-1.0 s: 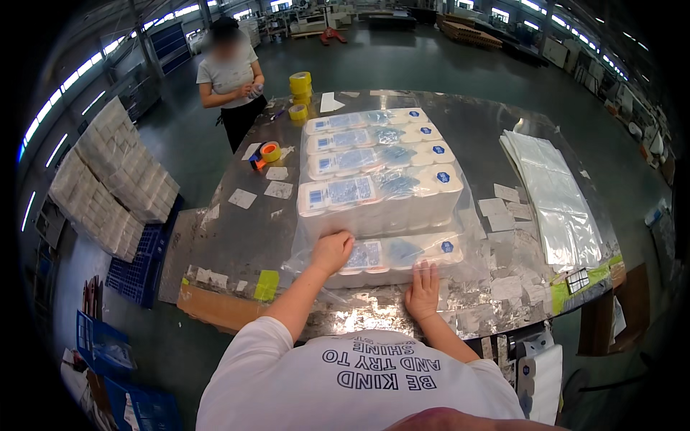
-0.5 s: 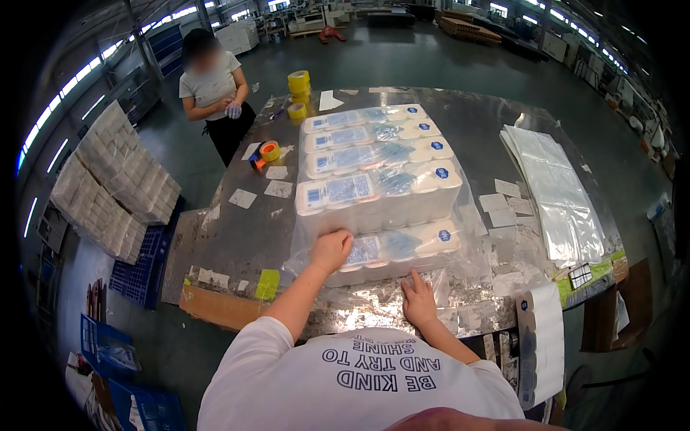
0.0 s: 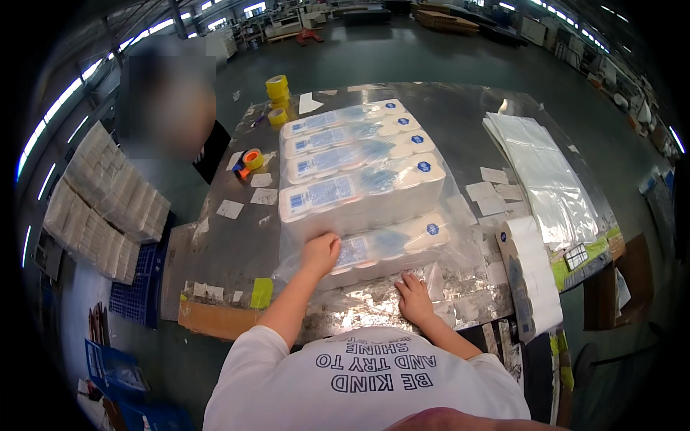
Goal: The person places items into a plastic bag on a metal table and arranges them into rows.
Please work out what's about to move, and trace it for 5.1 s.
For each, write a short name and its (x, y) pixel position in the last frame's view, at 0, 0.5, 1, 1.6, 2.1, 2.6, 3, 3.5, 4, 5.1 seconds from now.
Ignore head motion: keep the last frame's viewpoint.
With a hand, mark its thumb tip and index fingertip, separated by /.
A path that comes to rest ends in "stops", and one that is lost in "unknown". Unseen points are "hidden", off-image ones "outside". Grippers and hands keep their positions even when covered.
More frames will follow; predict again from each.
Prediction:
wrapped pack of toilet paper rolls: (528, 277) (521, 258) (508, 262) (495, 270) (493, 270) (474, 302) (478, 299) (406, 318) (457, 266) (391, 218)
large clear plastic bag: (364, 194) (378, 206) (378, 206) (378, 206) (378, 206) (378, 206) (363, 208) (360, 194) (363, 205) (369, 202)
left hand: (340, 243)/(338, 241) (342, 345)/(355, 339) (252, 425)/outside (226, 410)/outside (195, 416)/outside outside (344, 296)/(355, 265) (334, 219)/(339, 223) (333, 288)/(325, 287) (289, 283)/(296, 289)
right hand: (405, 296)/(400, 285) (537, 283)/(547, 278) (503, 286)/(511, 279) (485, 296)/(492, 285) (482, 298)/(490, 288) (468, 333)/(474, 321) (499, 321)/(481, 310) (483, 270)/(459, 262) (442, 275)/(423, 270) (444, 253)/(444, 259)

